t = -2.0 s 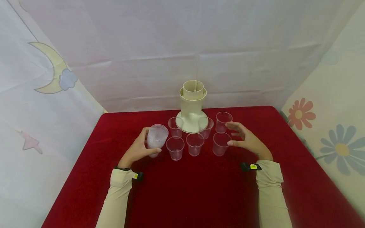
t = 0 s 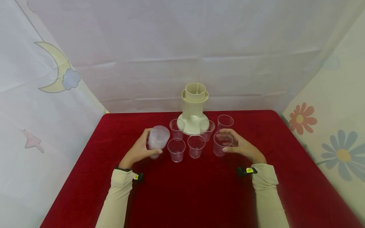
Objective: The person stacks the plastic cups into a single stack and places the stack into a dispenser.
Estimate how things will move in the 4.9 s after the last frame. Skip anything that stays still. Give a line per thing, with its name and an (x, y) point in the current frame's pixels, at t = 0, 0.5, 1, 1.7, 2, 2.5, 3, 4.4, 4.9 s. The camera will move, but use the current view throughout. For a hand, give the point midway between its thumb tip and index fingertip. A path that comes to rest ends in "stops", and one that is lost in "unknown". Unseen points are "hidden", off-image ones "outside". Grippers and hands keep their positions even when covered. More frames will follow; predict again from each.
clear plastic cup: (222, 144) (224, 137) (224, 135) (216, 132) (214, 130) (204, 126) (196, 125) (167, 125) (163, 129)
right hand: (226, 141) (230, 135) (229, 133) (222, 130) (219, 127) (208, 123) (200, 123) (170, 123) (167, 126)

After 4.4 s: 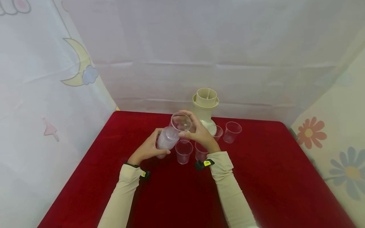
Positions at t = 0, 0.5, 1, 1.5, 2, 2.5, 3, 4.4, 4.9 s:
clear plastic cup: (179, 125) (174, 129) (171, 132) hidden hidden hidden hidden hidden hidden
clear plastic cup: (201, 153) (201, 153) (201, 153) (201, 153) (201, 153) (201, 153) (201, 153) (204, 146) (208, 137)
right hand: (182, 123) (178, 127) (176, 131) (182, 130) (200, 132) (206, 137) (207, 141) (206, 145) (211, 136)

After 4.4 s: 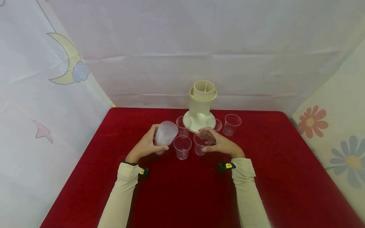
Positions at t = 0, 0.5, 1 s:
clear plastic cup: (202, 143) (206, 135) (206, 126)
right hand: (205, 141) (210, 132) (214, 123)

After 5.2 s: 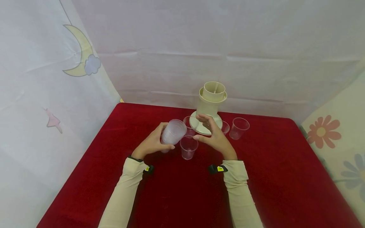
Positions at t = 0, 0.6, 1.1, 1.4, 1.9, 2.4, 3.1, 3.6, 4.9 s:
clear plastic cup: (188, 148) (188, 148) (188, 148) (188, 148) (188, 148) (188, 148) (189, 146) (192, 142) (197, 137)
right hand: (201, 126) (201, 132) (201, 134) (200, 136) (198, 138) (194, 142) (190, 145) (194, 142) (200, 136)

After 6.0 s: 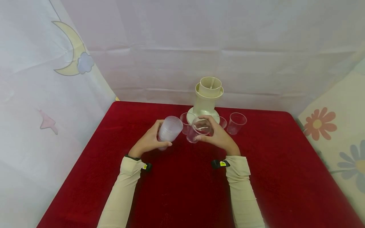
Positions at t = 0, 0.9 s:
clear plastic cup: (198, 130) (204, 122)
right hand: (202, 128) (208, 120)

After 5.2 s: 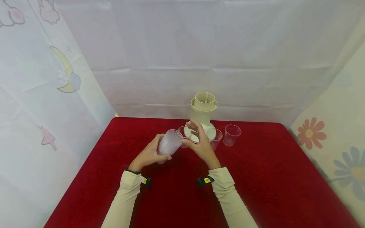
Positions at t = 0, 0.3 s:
right hand: (190, 131) (198, 127)

